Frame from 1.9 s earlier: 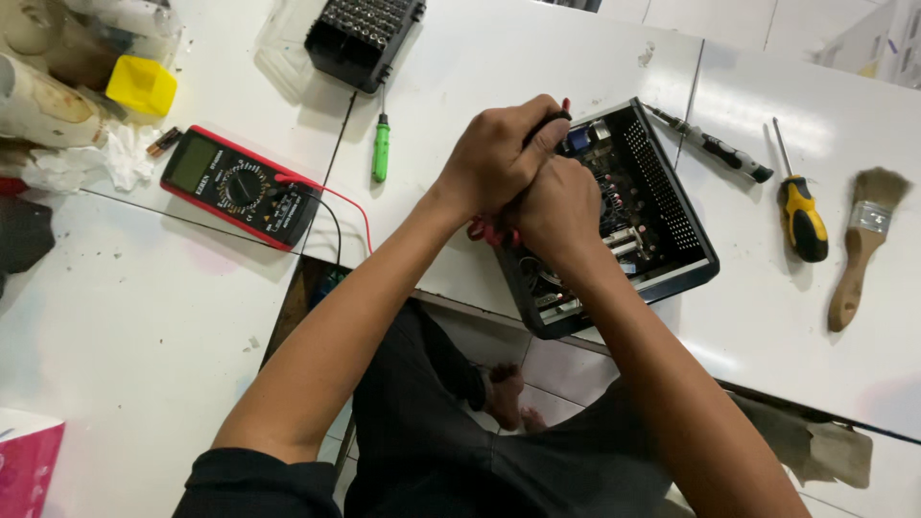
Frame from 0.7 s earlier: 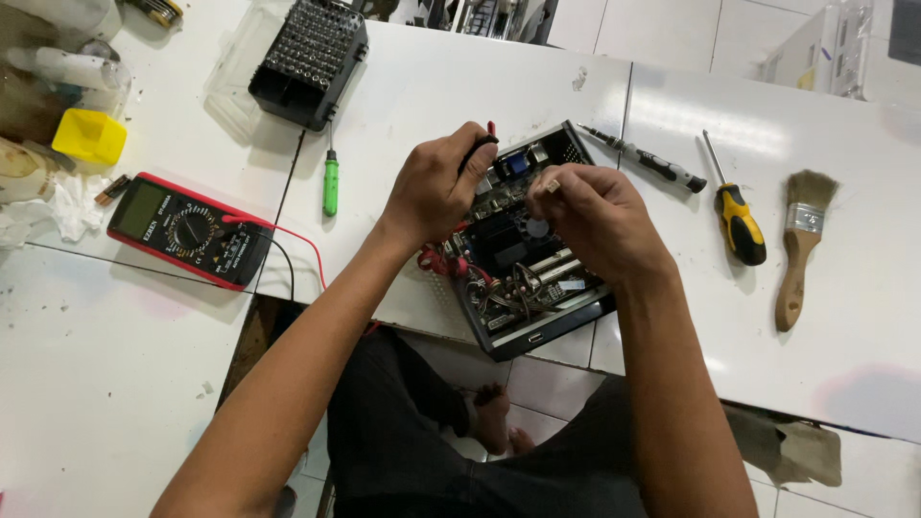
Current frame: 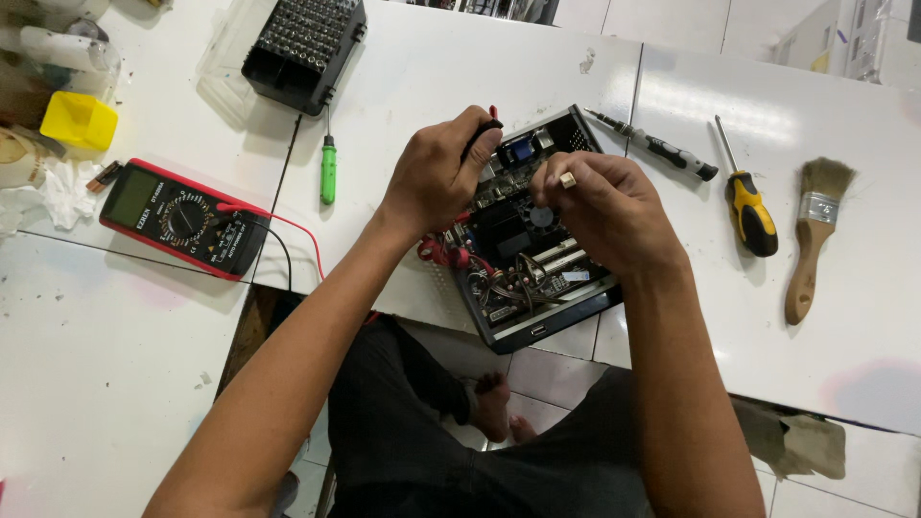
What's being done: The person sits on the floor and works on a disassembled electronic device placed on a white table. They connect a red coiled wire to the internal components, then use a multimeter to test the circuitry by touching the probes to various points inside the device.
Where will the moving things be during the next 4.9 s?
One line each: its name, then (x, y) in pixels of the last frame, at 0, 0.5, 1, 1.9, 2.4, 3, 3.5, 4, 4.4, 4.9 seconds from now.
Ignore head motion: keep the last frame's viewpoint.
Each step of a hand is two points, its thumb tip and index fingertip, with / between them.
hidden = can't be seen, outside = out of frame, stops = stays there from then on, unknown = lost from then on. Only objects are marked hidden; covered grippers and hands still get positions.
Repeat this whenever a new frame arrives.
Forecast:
red coiled wire: (436, 249) (435, 250) (434, 247) (435, 247) (432, 244) (431, 236) (424, 218) (424, 267) (422, 257) (438, 214)
small whitish component: (567, 180) (485, 201) (551, 177) hidden hidden hidden hidden (465, 178) (463, 170) (461, 161)
left hand: (498, 126)/(493, 141) (495, 132)/(486, 142) (494, 131)/(490, 136) (491, 130)/(485, 138) (480, 123)/(473, 136) (436, 101)/(441, 128) (384, 91)/(401, 119) (449, 210)/(440, 210) (408, 175)/(406, 187) (455, 141)/(443, 126)
right hand: (576, 167)/(550, 185) (498, 207)/(489, 196) (553, 182)/(545, 175) (489, 210)/(494, 214) (480, 205)/(463, 206) (466, 203)/(453, 191) (460, 191)/(456, 188) (473, 178)/(467, 170) (467, 197)/(468, 189) (480, 170)/(476, 163)

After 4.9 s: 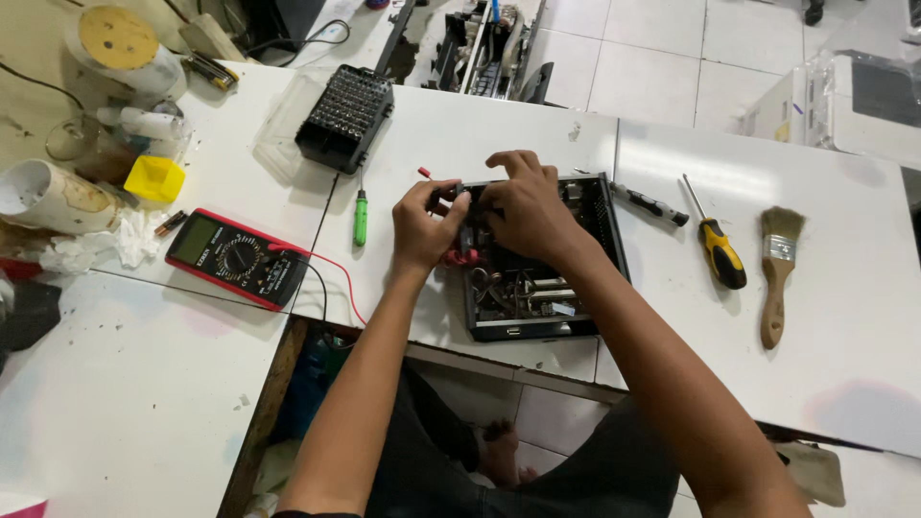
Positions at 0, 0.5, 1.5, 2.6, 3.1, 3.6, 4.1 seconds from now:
right hand: (491, 218)/(487, 213) (482, 200)/(476, 198) (491, 221)/(483, 200) (479, 215)/(479, 206) (478, 217)/(480, 204) (491, 212)/(489, 203) (494, 209)/(489, 200)

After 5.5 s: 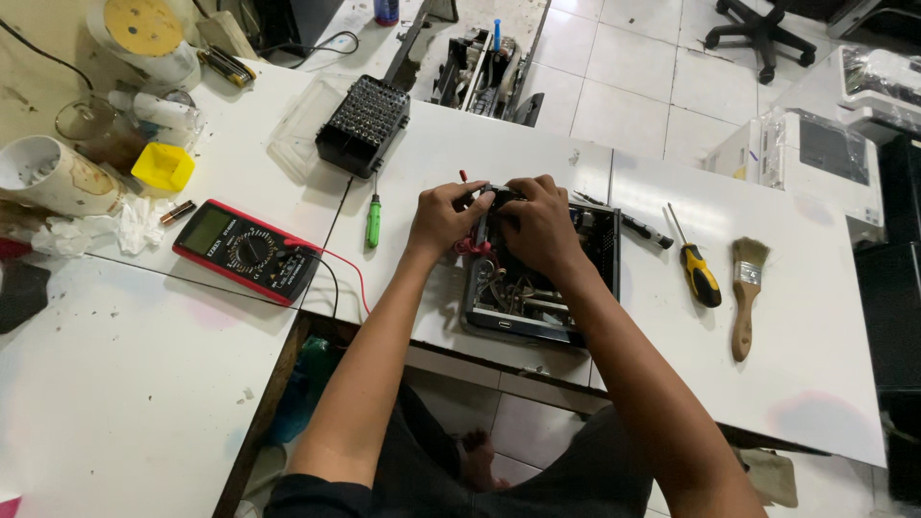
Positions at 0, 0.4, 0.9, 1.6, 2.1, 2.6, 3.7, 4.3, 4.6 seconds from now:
right hand: (504, 224)/(503, 216) (502, 222)/(501, 216) (503, 222)/(503, 217) (499, 221)/(501, 218) (512, 226)/(505, 216) (549, 194)/(549, 182) (505, 222)/(505, 218) stops

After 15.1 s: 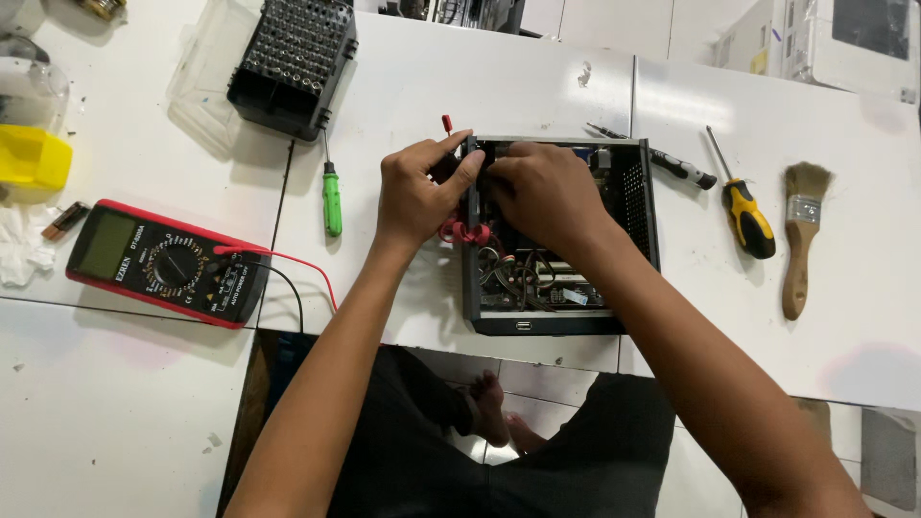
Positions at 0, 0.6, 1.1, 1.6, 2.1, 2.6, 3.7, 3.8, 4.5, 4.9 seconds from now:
open black mini computer case: (560, 236) (560, 232) (561, 236) (569, 238) (575, 239) (587, 245) (613, 220) (620, 211) (600, 215) (597, 251)
red coiled wire: (459, 230) (459, 230) (458, 229) (461, 249) (454, 245) (474, 231) (502, 186) (500, 136) (516, 123) (516, 123)
left hand: (482, 154)/(470, 132) (479, 153)/(471, 135) (481, 156)/(472, 137) (484, 162)/(459, 182) (480, 155)/(465, 171) (594, 311)/(590, 289) (566, 249)/(565, 260) (561, 234)/(566, 214) (536, 224)/(539, 134) (548, 196)/(546, 118)
right hand: (492, 183)/(492, 180) (496, 186)/(486, 186) (559, 305)/(560, 275) (594, 280)/(594, 268) (532, 306)/(513, 293) (574, 308)/(575, 298) (622, 257)/(624, 257) (623, 249)/(623, 252) (710, 202)/(726, 179) (707, 210)/(717, 203)

